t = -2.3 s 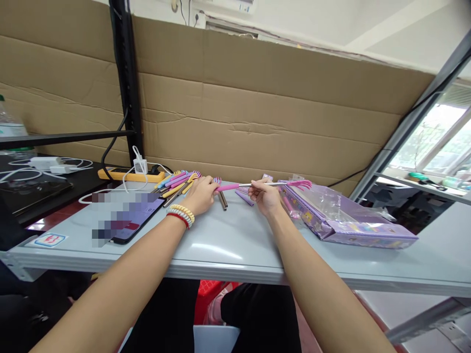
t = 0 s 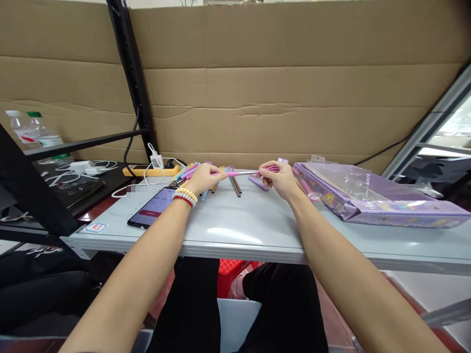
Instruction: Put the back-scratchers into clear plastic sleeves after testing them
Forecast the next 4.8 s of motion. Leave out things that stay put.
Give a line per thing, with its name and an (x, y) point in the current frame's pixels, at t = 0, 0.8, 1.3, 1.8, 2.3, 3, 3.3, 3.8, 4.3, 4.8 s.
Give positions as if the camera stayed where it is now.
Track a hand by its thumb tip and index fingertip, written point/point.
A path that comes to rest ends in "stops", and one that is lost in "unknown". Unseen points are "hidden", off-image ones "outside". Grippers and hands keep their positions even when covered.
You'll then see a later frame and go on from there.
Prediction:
pink telescopic back-scratcher: (243, 173) (238, 176) (238, 176) (243, 178) (303, 151) (249, 170) (230, 172) (275, 164) (262, 165) (232, 174)
left hand: (227, 174)/(217, 183) (214, 178)/(208, 175) (217, 178)/(213, 177) (242, 183)/(236, 182) (212, 166)/(212, 170) (241, 172)/(238, 174) (225, 174)/(224, 175) (197, 162)/(199, 166) (209, 167)/(210, 170) (229, 176)/(226, 179)
right hand: (258, 170)/(261, 172) (246, 178)/(247, 181) (246, 178)/(248, 180) (248, 175)/(256, 169) (407, 130)/(422, 130) (275, 151)/(286, 155) (236, 162)/(244, 167) (380, 162)/(378, 165) (346, 157)/(343, 160) (239, 169)/(246, 173)

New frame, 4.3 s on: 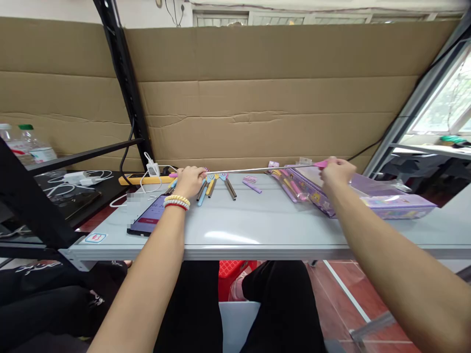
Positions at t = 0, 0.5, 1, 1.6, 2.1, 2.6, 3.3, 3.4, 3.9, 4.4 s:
pink telescopic back-scratcher: (254, 170) (227, 179) (263, 166) (240, 168) (235, 181) (248, 176) (246, 179) (245, 179) (253, 185) (255, 186)
left hand: (204, 173)/(205, 176) (223, 181)/(221, 184) (191, 170)/(193, 173) (219, 174)/(220, 177) (233, 183)/(229, 185) (232, 185)/(226, 188) (232, 190)/(227, 196) (231, 189)/(226, 194) (241, 195)/(235, 201) (242, 195)/(234, 196)
right hand: (328, 160)/(325, 162) (233, 174)/(239, 178) unknown

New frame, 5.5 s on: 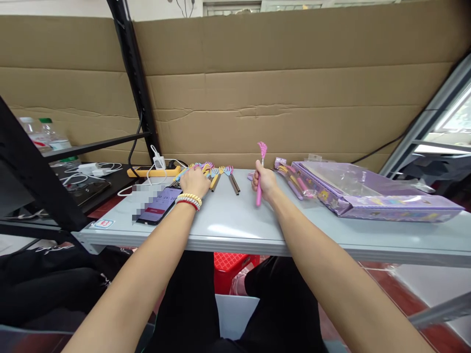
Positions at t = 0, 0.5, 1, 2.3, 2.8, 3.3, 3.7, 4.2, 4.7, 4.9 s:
pink telescopic back-scratcher: (261, 175) (251, 180) (250, 180) (242, 177) (243, 178) (237, 180) (219, 172) (221, 173) (220, 174) (220, 179)
left hand: (205, 176)/(202, 175) (197, 183)/(194, 181) (205, 183)/(202, 182) unknown
right hand: (254, 158)/(258, 175) (247, 171)/(246, 178) (245, 174)/(244, 181) (243, 185)/(243, 185) (245, 186)/(244, 188) (235, 186)/(232, 187) (271, 167)/(269, 168) unknown

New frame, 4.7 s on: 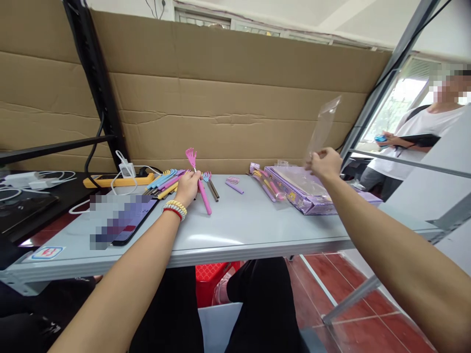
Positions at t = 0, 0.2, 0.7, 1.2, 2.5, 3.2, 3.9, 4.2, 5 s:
pink telescopic back-scratcher: (199, 181) (198, 187) (202, 195) (206, 203) (201, 185) (207, 185) (208, 187) (211, 185) (213, 183)
clear plastic sleeve: hidden (268, 115) (248, 142) (266, 155) (263, 150) (236, 154) (234, 171) (229, 173) (236, 170)
left hand: (200, 173)/(202, 180) (202, 175)/(205, 177) (211, 177)/(209, 183) (221, 189)/(220, 192) (207, 183)/(206, 184) (213, 183)/(212, 185) (214, 186)/(212, 186) (216, 186)/(213, 186) (222, 184)/(214, 180)

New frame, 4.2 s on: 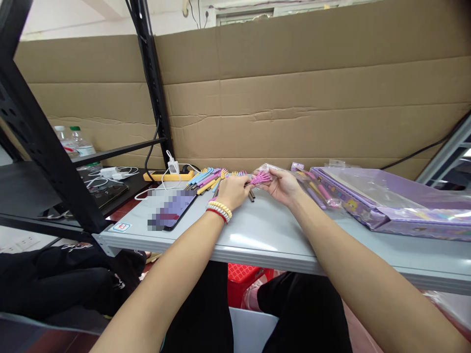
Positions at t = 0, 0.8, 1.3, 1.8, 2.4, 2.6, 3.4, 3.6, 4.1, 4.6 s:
pink telescopic back-scratcher: (247, 183) (249, 181) (263, 175) (262, 173) (269, 167) (271, 166) (272, 161) (268, 163) (260, 164) (250, 175)
clear plastic sleeve: (268, 172) (276, 168) (293, 161) (292, 159) (296, 148) (300, 147) (275, 155) (270, 158) (261, 162) (252, 173)
left hand: (253, 185)/(249, 185) (259, 184)/(251, 179) (251, 183)/(244, 181) (252, 182)/(243, 189) (251, 183)/(249, 169) (251, 185)/(249, 170) (259, 190)/(251, 178) (258, 193)/(260, 183) (259, 190)/(259, 187) (257, 176)/(253, 188)
right hand: (269, 167)/(265, 168) (267, 166)/(273, 166) (285, 157)/(289, 161) (286, 156)/(285, 159) (261, 168)/(261, 171) (261, 168)/(262, 172) (256, 181)/(253, 184) (254, 183)/(253, 187) (254, 185)/(252, 189) (255, 197)/(256, 200)

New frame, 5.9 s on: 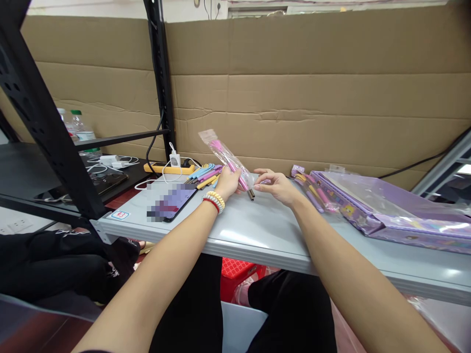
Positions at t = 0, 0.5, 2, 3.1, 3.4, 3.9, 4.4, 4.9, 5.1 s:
pink telescopic back-scratcher: (230, 165) (241, 158) (253, 157) (254, 162) (256, 162) (248, 161) (249, 162) stops
clear plastic sleeve: (229, 162) (238, 150) (253, 146) (254, 152) (257, 153) (248, 153) (248, 154) (250, 161) (248, 159)
left hand: (244, 168)/(240, 171) (262, 184)/(252, 171) (258, 187)/(257, 185) (254, 192)/(254, 191) (253, 191)/(252, 191) (253, 188)/(252, 189) (261, 191)/(256, 190) (253, 188)/(251, 185) (248, 186)/(249, 182)
right hand: (252, 188)/(255, 186) (253, 183)/(258, 185) (253, 185)/(261, 191) (251, 187)/(259, 193) (252, 191)/(256, 195) (253, 188)/(257, 190) (253, 189)/(261, 192) stops

